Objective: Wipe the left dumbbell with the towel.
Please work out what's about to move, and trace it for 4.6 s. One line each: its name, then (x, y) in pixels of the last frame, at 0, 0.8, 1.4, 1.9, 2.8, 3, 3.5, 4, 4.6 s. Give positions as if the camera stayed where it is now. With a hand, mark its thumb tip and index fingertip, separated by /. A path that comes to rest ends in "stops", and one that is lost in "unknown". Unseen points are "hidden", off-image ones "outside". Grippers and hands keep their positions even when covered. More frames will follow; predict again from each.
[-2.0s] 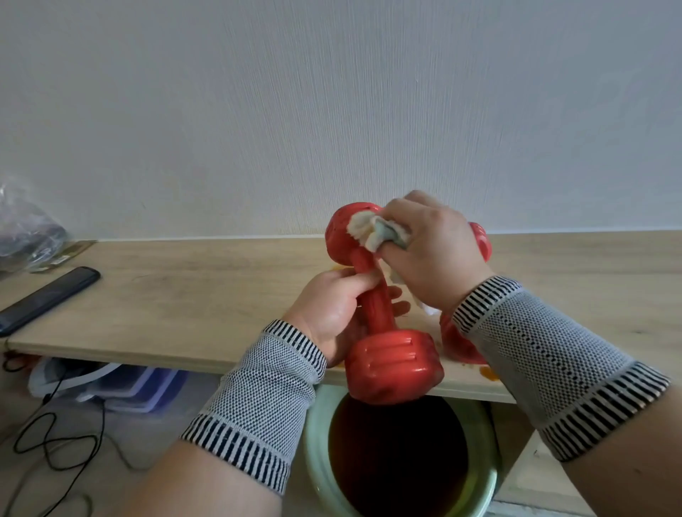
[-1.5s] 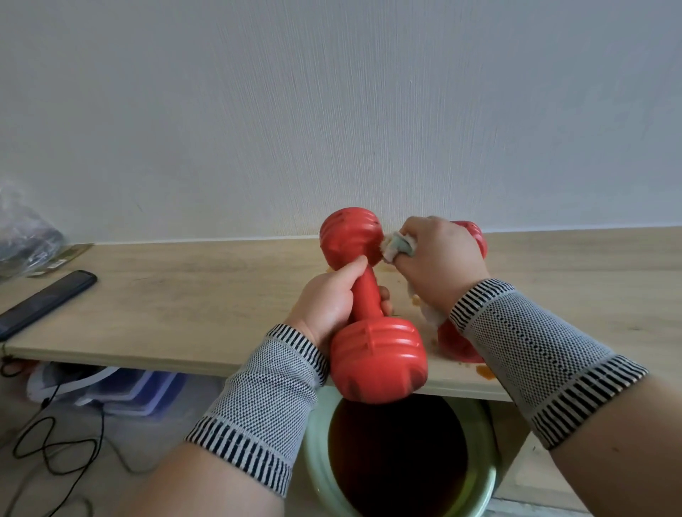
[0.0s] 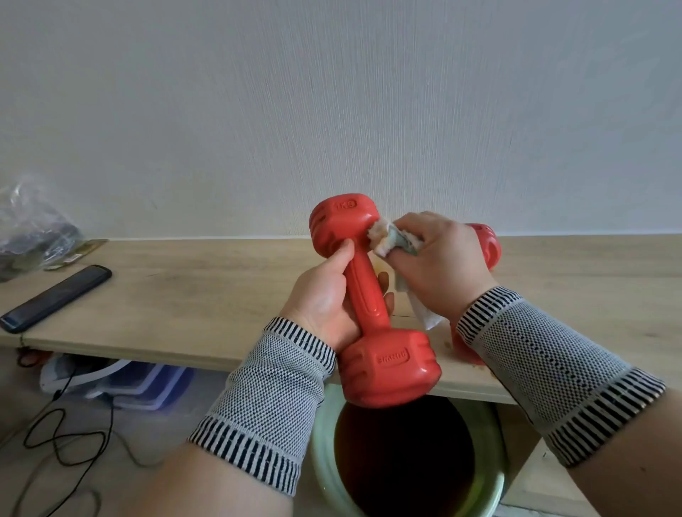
white and pale green towel: (396, 243) (390, 245) (387, 196) (416, 203) (408, 216) (409, 217) (395, 227) (391, 219) (411, 217)
left hand: (358, 237)/(378, 254) (368, 248)/(383, 260) (363, 227)/(369, 241) (370, 222)/(375, 224) (365, 229)/(370, 237) (363, 228)/(368, 240) (358, 237)/(356, 244) (355, 232)/(357, 241) (366, 234)/(370, 244)
right hand: (383, 244)/(387, 244) (367, 244)/(379, 250) (381, 198)/(367, 181) (405, 203)/(395, 189) (396, 217)/(389, 209) (392, 215)/(389, 211) (391, 230)/(379, 216) (386, 223)/(373, 208) (398, 213)/(395, 207)

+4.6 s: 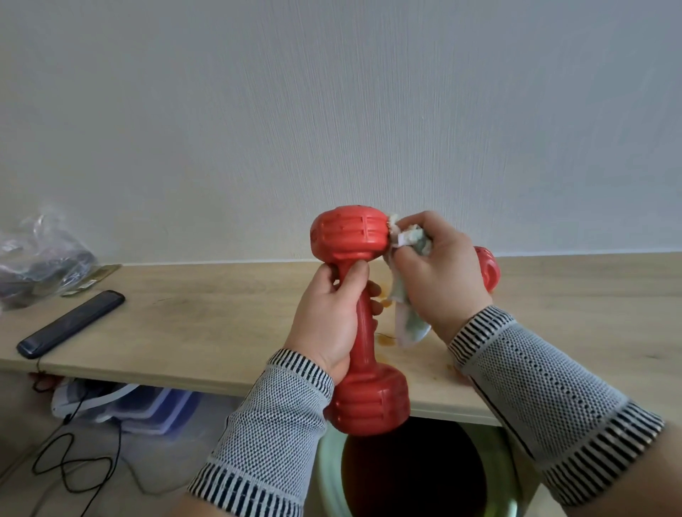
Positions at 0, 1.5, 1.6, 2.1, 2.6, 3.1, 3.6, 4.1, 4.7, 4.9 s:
red dumbbell: (362, 318) (374, 319) (374, 323) (384, 316) (375, 322) (373, 320) (369, 317) stops
white and pale green towel: (407, 245) (389, 237) (413, 235) (424, 245) (389, 247) (397, 244) (388, 245) (391, 240) (399, 247) (402, 244)
left hand: (365, 262)/(370, 271) (376, 263)/(383, 273) (377, 268)/(382, 276) (382, 264)/(397, 273) (367, 269)/(392, 275) (366, 266)/(389, 273) (360, 265)/(388, 271) stops
right hand: (395, 242)/(391, 236) (388, 241)/(373, 230) (405, 234)/(396, 232) (410, 241)/(403, 236) (392, 255)/(376, 233) (399, 247)/(383, 224) (396, 250)/(373, 226) (392, 247)/(372, 224) (396, 246)/(381, 234) (394, 242)/(380, 230)

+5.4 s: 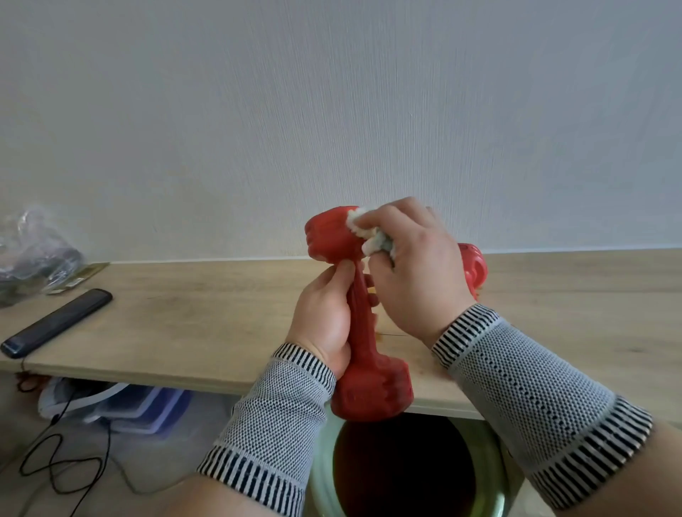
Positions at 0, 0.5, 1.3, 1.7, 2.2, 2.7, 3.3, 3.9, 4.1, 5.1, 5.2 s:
white and pale green towel: (374, 239) (382, 241) (401, 247) (401, 242) (403, 241) (403, 251) (396, 241) (389, 237) (397, 244) (394, 241) (386, 240)
right hand: (381, 244)/(359, 223) (376, 243)/(360, 232) (391, 249)/(384, 236) (391, 241)/(383, 227) (389, 242)/(385, 229) (389, 248)/(384, 241) (395, 240)/(381, 217) (390, 240)/(370, 212) (397, 247)/(381, 215) (390, 240)/(374, 223) (387, 242)/(367, 221)

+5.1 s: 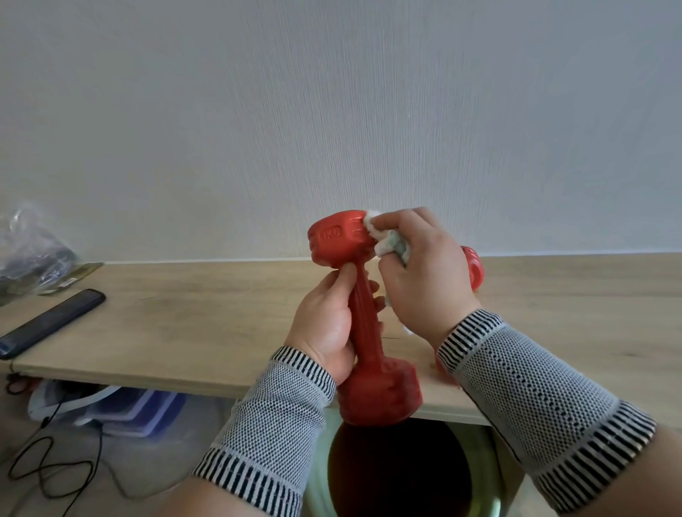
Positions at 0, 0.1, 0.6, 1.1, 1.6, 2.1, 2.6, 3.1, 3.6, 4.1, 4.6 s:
red dumbbell: (363, 316) (362, 315) (360, 319) (365, 308) (356, 312) (358, 317) (366, 321) (364, 313) (308, 282) (272, 289) (304, 294)
white and pale green towel: (390, 243) (382, 242) (393, 246) (401, 250) (386, 249) (384, 244) (366, 262) (400, 251) (399, 242) (361, 262) (387, 276)
left hand: (355, 261)/(376, 269) (353, 260)/(375, 267) (354, 261)/(369, 275) (353, 256)/(375, 268) (342, 259)/(371, 265) (348, 266)/(371, 277) (356, 263)/(381, 267) (360, 256)/(376, 273) (344, 258)/(336, 262) (291, 284)/(302, 274) (341, 296)/(344, 284)
right hand: (386, 242)/(371, 224) (383, 244)/(363, 222) (391, 247)/(374, 227) (391, 249)/(383, 231) (385, 252)/(375, 212) (383, 245)/(363, 228) (365, 265)/(346, 253) (386, 249)/(381, 237) (379, 230)/(374, 221) (348, 231)/(347, 229) (380, 226)/(365, 259)

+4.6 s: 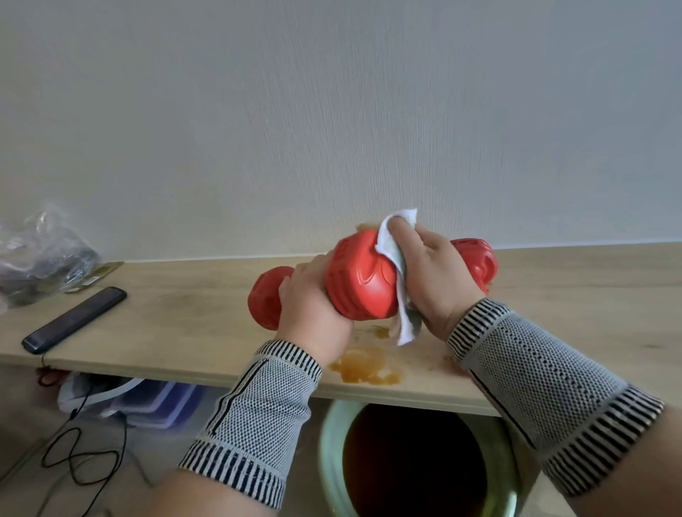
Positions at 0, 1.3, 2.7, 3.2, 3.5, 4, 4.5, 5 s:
red dumbbell: (318, 288) (313, 269) (365, 292) (354, 336) (368, 333) (350, 336) (354, 334) (351, 339)
white and pale green towel: (399, 269) (416, 202) (436, 255) (392, 225) (429, 262) (391, 238) (426, 228) (383, 220)
left hand: (354, 289)/(357, 278) (329, 276)/(336, 272) (400, 286)/(389, 287) (383, 289)/(388, 309) (400, 297)/(403, 306) (380, 280)/(385, 300) (381, 285)/(379, 291) (396, 288)/(383, 286)
right hand: (391, 219)/(377, 252) (404, 190)/(400, 179) (400, 210)/(389, 239) (364, 219)/(374, 202) (412, 193)/(369, 229) (359, 233)/(378, 218) (422, 202)/(415, 206) (402, 205)/(391, 209)

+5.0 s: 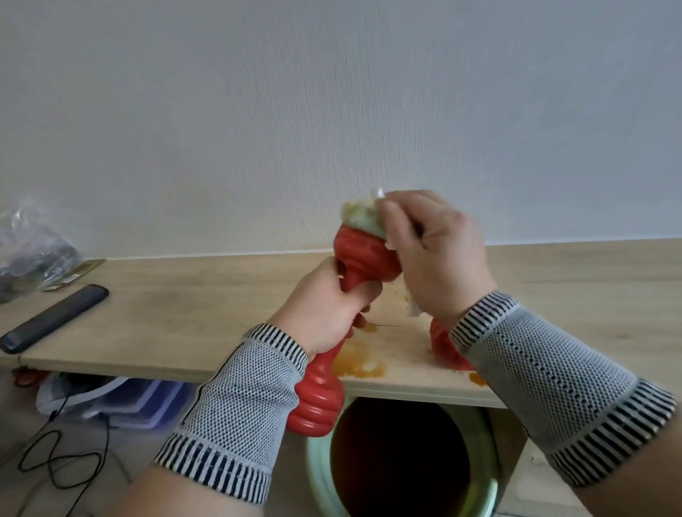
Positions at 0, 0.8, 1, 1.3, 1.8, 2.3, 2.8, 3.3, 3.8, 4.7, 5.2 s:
red dumbbell: (337, 333) (340, 295) (350, 291) (354, 301) (339, 301) (336, 296) (358, 291) (358, 316) (373, 328) (388, 318) (385, 303)
white and pale green towel: (368, 215) (374, 229) (426, 266) (392, 236) (374, 244) (368, 236) (409, 233) (390, 247) (400, 237) (410, 241) (418, 236)
left hand: (380, 282)/(368, 281) (392, 300)/(388, 290) (390, 272)/(384, 281) (378, 237)/(389, 273) (390, 305)/(386, 294) (390, 290)/(382, 281) (383, 243)/(382, 263) (367, 256)/(383, 276) (393, 279)/(401, 297) (387, 260)/(416, 276) (385, 243)/(409, 259)
right hand: (385, 201)/(375, 205) (376, 209)/(365, 225) (406, 193)/(376, 218) (395, 207)/(391, 182) (379, 222)/(363, 239) (373, 220)/(360, 229) (409, 192)/(382, 201) (387, 201)/(373, 196) (401, 200)/(374, 197) (411, 206)/(393, 207) (429, 195)/(405, 199)

